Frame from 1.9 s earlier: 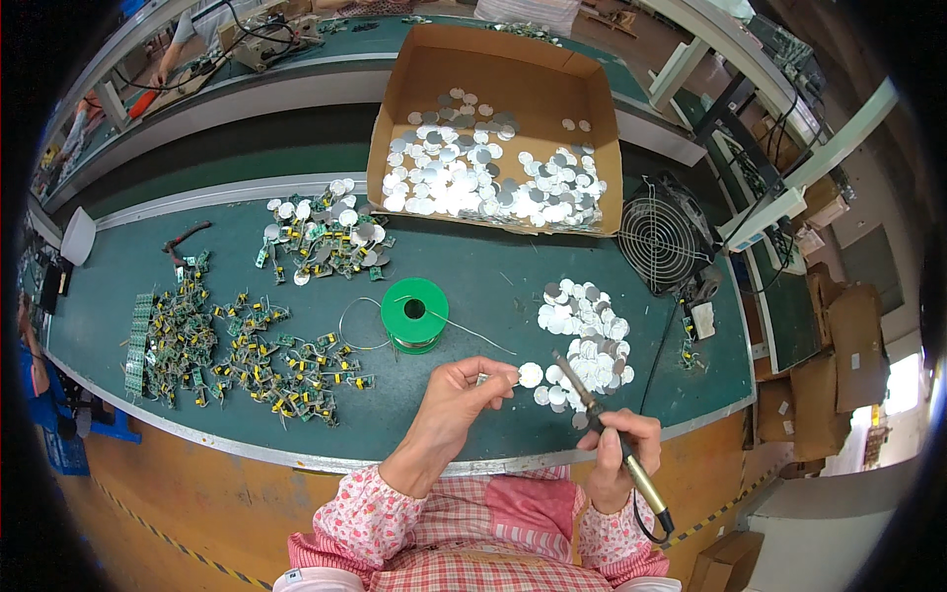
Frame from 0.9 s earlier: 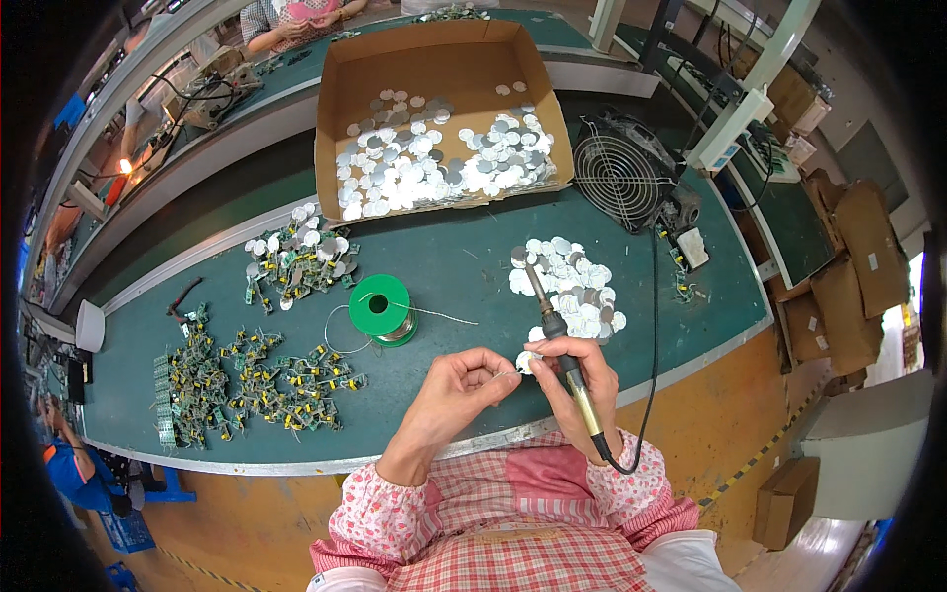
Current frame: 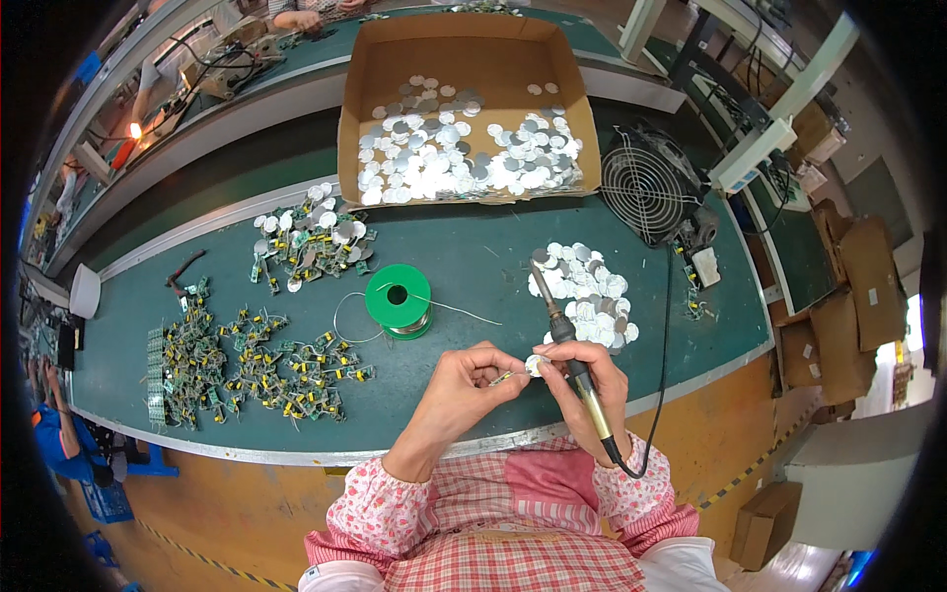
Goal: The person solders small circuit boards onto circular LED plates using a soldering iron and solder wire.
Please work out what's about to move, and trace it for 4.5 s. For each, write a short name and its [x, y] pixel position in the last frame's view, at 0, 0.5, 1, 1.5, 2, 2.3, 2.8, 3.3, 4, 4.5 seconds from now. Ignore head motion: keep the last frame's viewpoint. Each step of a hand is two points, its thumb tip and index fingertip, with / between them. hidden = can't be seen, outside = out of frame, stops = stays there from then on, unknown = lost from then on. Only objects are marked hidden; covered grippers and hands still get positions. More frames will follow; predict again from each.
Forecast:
soldering iron: [573, 360] [574, 356] [571, 355] [607, 396] [591, 395] [590, 402] [613, 414] [634, 388] [567, 389] [603, 388]
round white LED plate with attached circuit board: [534, 366] [532, 361] [531, 359] [510, 318] [512, 319] [513, 323] [521, 344] hidden hidden hidden
small green circuit board with yellow component: hidden hidden hidden hidden hidden hidden hidden hidden [520, 374] [543, 393]
left hand: [521, 378]/[520, 371] [520, 378]/[517, 370] [520, 372]/[519, 363] [500, 335]/[503, 333] [503, 336]/[504, 332] [508, 338]/[508, 335] [510, 358]/[510, 351] [351, 353]/[338, 335] [520, 382]/[517, 362] [540, 403]/[532, 385]
right hand: [546, 365]/[554, 351] [543, 361]/[552, 348] [542, 359]/[550, 344] [594, 384]/[594, 370] [578, 385]/[577, 370] [576, 391]/[576, 376] [608, 400]/[605, 383] [634, 376]/[626, 363] [528, 399]/[542, 380] [562, 388]/[574, 377]

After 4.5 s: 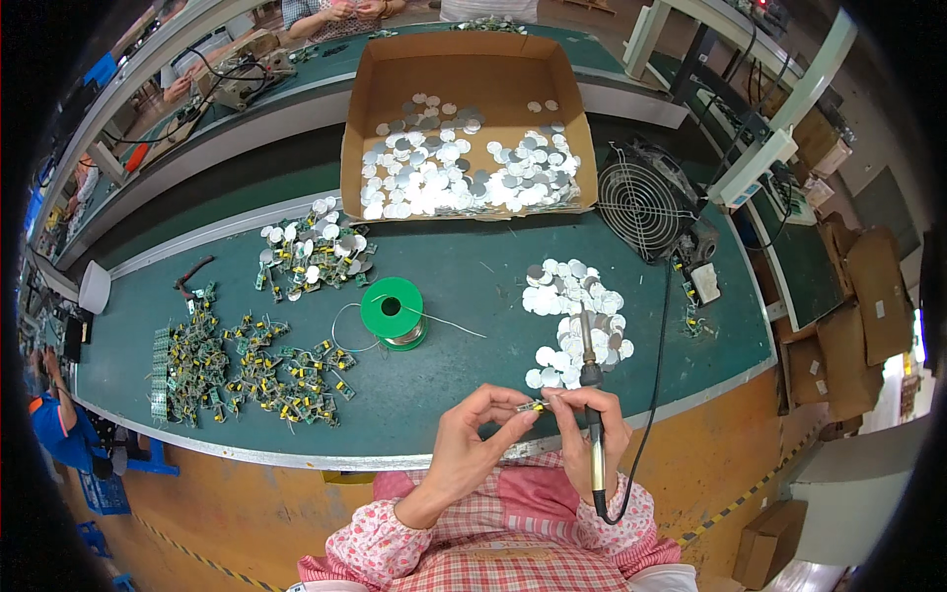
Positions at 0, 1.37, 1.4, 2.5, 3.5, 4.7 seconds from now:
soldering iron: [593, 403] [584, 399] [584, 396] [582, 388] [606, 411] [576, 409]
small green circuit board with yellow component: [534, 406] [534, 415] [533, 412] [523, 409] [542, 428] [533, 396]
left hand: [530, 416]/[524, 398] [521, 419]/[543, 385] [521, 418]/[543, 383] [517, 417]/[517, 398] [533, 435]/[545, 414] [520, 397]/[519, 381]

